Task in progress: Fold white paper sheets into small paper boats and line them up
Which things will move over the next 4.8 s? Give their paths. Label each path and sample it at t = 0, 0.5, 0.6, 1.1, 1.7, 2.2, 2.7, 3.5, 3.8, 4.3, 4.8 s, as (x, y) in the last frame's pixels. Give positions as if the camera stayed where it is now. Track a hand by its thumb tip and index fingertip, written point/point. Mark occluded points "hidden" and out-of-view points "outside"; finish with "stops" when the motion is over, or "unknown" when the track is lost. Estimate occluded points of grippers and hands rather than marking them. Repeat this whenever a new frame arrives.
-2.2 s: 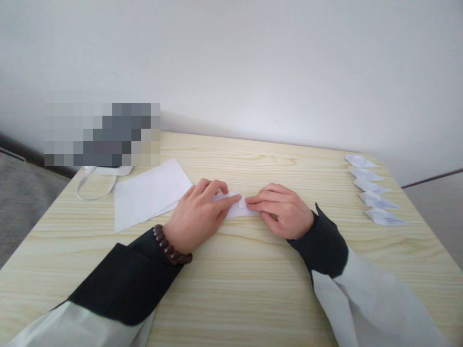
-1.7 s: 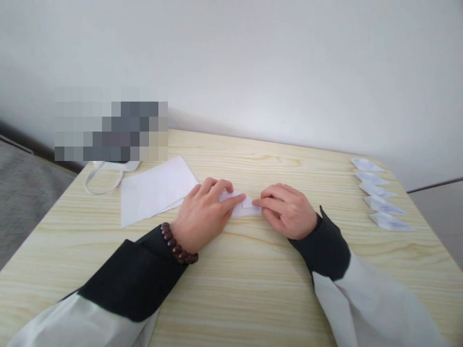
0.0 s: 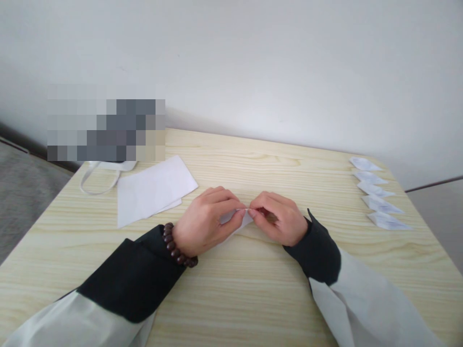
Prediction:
white paper being folded into a boat: (242, 220) (239, 234) (239, 234) (236, 233) (238, 232) (232, 237) (246, 232) (248, 227) (250, 202) (247, 194) (249, 188)
left hand: (244, 211)/(246, 216) (238, 215)/(240, 225) (239, 213)/(239, 224) (243, 213)/(239, 224) (240, 213)/(239, 223) (245, 219)/(241, 227) (237, 214)/(236, 226) (238, 211)/(247, 215) (237, 204)/(242, 204) (236, 204)/(241, 202) (237, 209)/(250, 202)
right hand: (252, 213)/(250, 216) (256, 217)/(258, 221) (258, 217)/(260, 222) (264, 219)/(266, 225) (261, 216)/(261, 223) (253, 220)/(255, 226) (266, 214)/(270, 223) (262, 202)/(259, 203) (262, 203)/(255, 196) (256, 211)/(252, 210) (261, 197)/(259, 200)

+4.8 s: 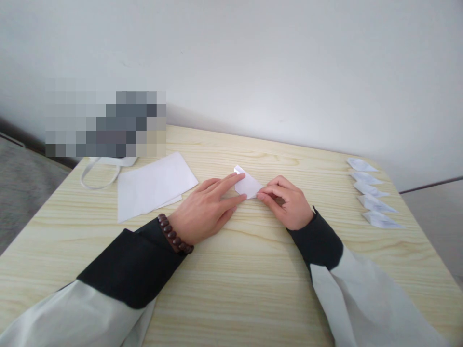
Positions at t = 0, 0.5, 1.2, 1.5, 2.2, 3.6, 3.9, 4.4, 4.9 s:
left hand: (235, 205)/(248, 199) (235, 207)/(247, 200) (238, 211)/(253, 202) (238, 211)/(251, 203) (237, 211)/(253, 203) (237, 212)/(250, 206) (237, 213)/(247, 208) stops
right hand: (259, 194)/(257, 197) (259, 191)/(263, 195) (258, 190)/(263, 194) (257, 190)/(263, 193) (256, 191)/(263, 193) (266, 192)/(265, 181) (253, 198)/(262, 183) (250, 200)/(261, 183) (261, 195)/(263, 180)

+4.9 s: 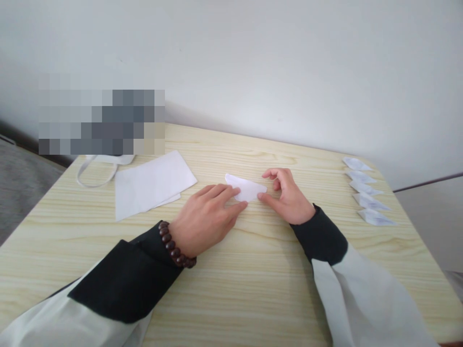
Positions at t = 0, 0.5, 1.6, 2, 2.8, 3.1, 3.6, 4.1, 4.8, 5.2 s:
white paper being folded into a boat: (245, 189) (244, 195) (244, 200) (244, 200) (245, 198) (244, 197) (246, 196) (248, 191) (247, 195) (245, 204)
left hand: (236, 212)/(246, 207) (237, 199)/(240, 186) (237, 200)/(240, 197) (236, 199)/(241, 196) (234, 199)/(229, 199) (236, 198)/(233, 189) (239, 196)/(240, 186) (242, 190)/(242, 185) (244, 198)/(240, 184) (242, 202)/(242, 202)
right hand: (259, 194)/(262, 178) (251, 197)/(248, 185) (258, 197)/(249, 197) (256, 199)/(248, 199) (271, 199)/(264, 204) (253, 195)/(250, 191) (253, 191)/(250, 193) (263, 188)/(261, 185) (250, 200)/(254, 191) (248, 203)/(247, 204)

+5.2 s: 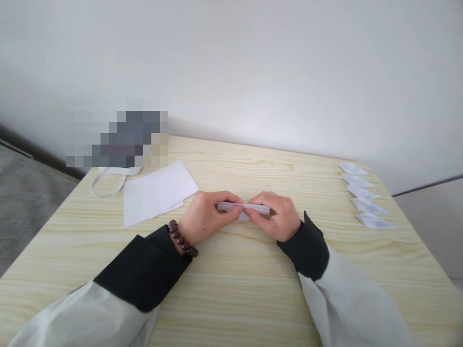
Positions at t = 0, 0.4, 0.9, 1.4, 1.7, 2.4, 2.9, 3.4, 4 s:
left hand: (241, 208)/(241, 208) (234, 206)/(242, 204) (234, 211)/(244, 201) (233, 209)/(240, 207) (232, 209)/(241, 203) (233, 211)/(243, 205) (236, 213)/(242, 208) (234, 213)/(245, 206) (238, 211)/(241, 207)
right hand: (247, 209)/(246, 210) (249, 208)/(249, 211) (251, 209)/(250, 212) (252, 210)/(246, 211) (258, 209)/(245, 205) (255, 212)/(247, 212) (252, 212)/(248, 214) (258, 212)/(246, 211) (253, 210)/(250, 212)

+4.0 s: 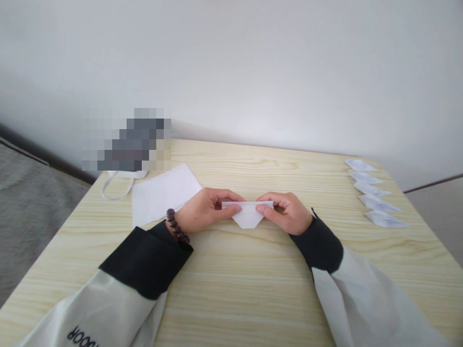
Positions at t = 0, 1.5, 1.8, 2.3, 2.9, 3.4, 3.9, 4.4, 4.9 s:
white paper being folded into a boat: (248, 213) (248, 213) (250, 210) (252, 209) (258, 195) (242, 195) (242, 203) (244, 204) (243, 213)
left hand: (242, 210)/(245, 207) (241, 211)/(246, 207) (239, 211)/(248, 204) (244, 209)/(246, 201) (240, 197)/(241, 194) (242, 201)/(249, 190) (242, 201)/(246, 198) (241, 199)/(240, 197) (239, 205)/(242, 205)
right hand: (257, 209)/(255, 212) (259, 207)/(256, 208) (261, 204)/(258, 204) (261, 201)/(264, 202) (268, 195)/(271, 194) (238, 231)/(239, 202) (256, 199)/(255, 186) (260, 200)/(258, 197) (250, 207)/(251, 206)

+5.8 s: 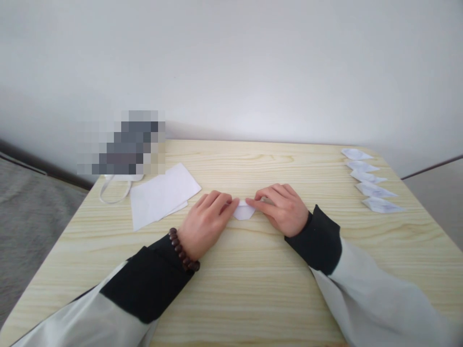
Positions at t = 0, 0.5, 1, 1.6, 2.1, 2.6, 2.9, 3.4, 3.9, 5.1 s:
white paper being folded into a boat: (243, 209) (245, 210) (239, 201) (242, 203) (243, 209) (247, 206) (244, 214) (241, 213) (242, 206) (240, 199)
left hand: (231, 210)/(239, 202) (225, 219)/(236, 209) (230, 200)/(227, 200) (240, 200)/(241, 200) (239, 206)/(240, 206) (230, 202)/(234, 202) (240, 209)/(243, 211) (237, 207)/(237, 212) (236, 201)/(236, 204) (237, 202)/(242, 195)
right hand: (258, 203)/(246, 204) (268, 208)/(254, 205) (248, 198)/(247, 196) (247, 203)/(247, 205) (249, 207)/(246, 211) (262, 203)/(260, 208) (249, 210)/(248, 214) (260, 211)/(262, 218) (262, 203)/(259, 208) (255, 200)/(249, 196)

